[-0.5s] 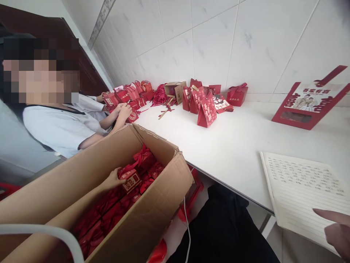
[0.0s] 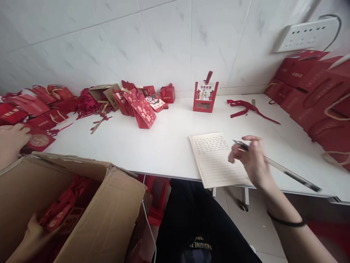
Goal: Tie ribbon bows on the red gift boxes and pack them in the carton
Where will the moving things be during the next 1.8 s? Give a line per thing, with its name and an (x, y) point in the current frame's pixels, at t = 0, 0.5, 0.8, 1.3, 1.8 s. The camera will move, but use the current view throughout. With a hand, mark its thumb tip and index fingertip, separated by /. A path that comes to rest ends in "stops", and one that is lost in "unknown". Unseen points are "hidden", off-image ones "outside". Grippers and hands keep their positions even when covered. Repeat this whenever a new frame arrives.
black and clear pen: (276, 166) (234, 152) (240, 149) (237, 142) (235, 142)
right hand: (249, 140)/(241, 141) (212, 144)/(216, 146) (214, 142)/(219, 147) (212, 144)/(221, 150) (213, 146)/(222, 150)

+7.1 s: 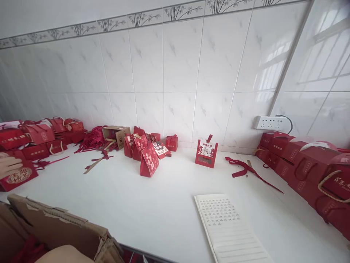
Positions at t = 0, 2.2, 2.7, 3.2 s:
black and clear pen: hidden outside outside (245, 257)

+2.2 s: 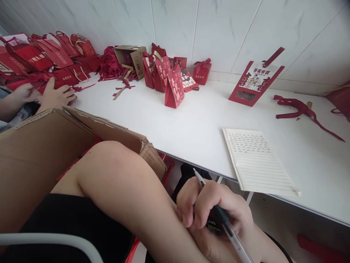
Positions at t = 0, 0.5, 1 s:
black and clear pen: (224, 223) (280, 205) (267, 173)
right hand: (191, 230)/(203, 231) (227, 178)/(238, 172) (260, 152)/(265, 151)

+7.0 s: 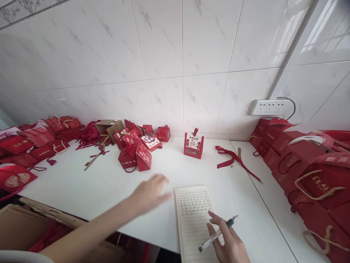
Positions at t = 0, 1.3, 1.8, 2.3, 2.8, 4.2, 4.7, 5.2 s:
black and clear pen: (218, 234) (229, 237) (230, 237) (230, 237) (235, 219) (204, 202) stops
red floral triangular gift box: (143, 156) (179, 146) (178, 142) stops
red gift box with satin ribbon and cord handle: (128, 159) (128, 159) (128, 156) (137, 164) (139, 208) (143, 197) (146, 197) (147, 197)
left hand: (169, 192)/(168, 185) (175, 144)/(171, 140) (143, 148)/(141, 141) (144, 164)/(139, 150) (157, 185)/(161, 175) (158, 193)/(158, 193) (155, 194)/(153, 197) (151, 194)/(148, 198)
right hand: (211, 227)/(208, 219) (227, 236)/(221, 224) unknown

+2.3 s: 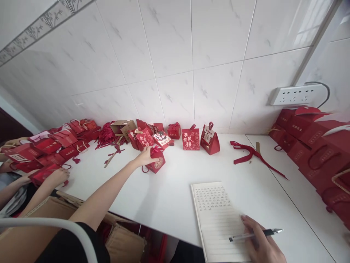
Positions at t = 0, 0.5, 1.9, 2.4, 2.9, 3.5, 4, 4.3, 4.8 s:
black and clear pen: (255, 235) (260, 216) (226, 198) stops
red gift box with satin ribbon and cord handle: (155, 160) (166, 201) (164, 191) (167, 192) (167, 191) (167, 192) (167, 195) (165, 194) (167, 192)
left hand: (158, 160)/(153, 147) (174, 180)/(177, 171) (175, 188)/(176, 188) (172, 189)/(171, 192) (169, 188)/(166, 192) (169, 190)/(166, 191) (170, 192)/(168, 196) (169, 192)/(165, 195) (168, 192)/(165, 193)
right hand: (247, 233)/(241, 221) (255, 212)/(248, 203) (169, 202)/(163, 202) (168, 205)/(163, 206) (169, 206)/(163, 207) (166, 210)/(161, 214) (165, 217)/(162, 223) (172, 207)/(171, 205) (161, 206)/(159, 210)

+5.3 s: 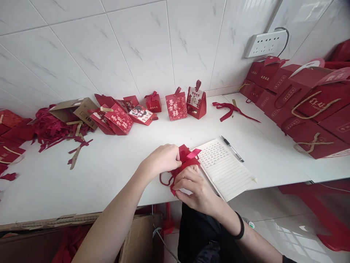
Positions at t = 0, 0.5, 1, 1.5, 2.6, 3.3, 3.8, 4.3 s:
red gift box with satin ribbon and cord handle: (184, 163) (184, 166) (184, 165) (184, 164) (187, 155) (191, 155) (196, 147) (196, 154)
left hand: (175, 164)/(171, 167) (178, 162)/(178, 163) (180, 161)/(180, 162) (176, 155)/(165, 166) (173, 147)/(172, 152) (178, 143)/(175, 147) (184, 146)/(180, 147) (185, 169)/(187, 152)
right hand: (176, 186)/(175, 194) (193, 155)/(194, 156) (198, 166)/(206, 174) (196, 148)/(205, 158) (197, 146)/(200, 154) (188, 161)/(198, 138) (192, 160)/(211, 135) (194, 169)/(218, 140)

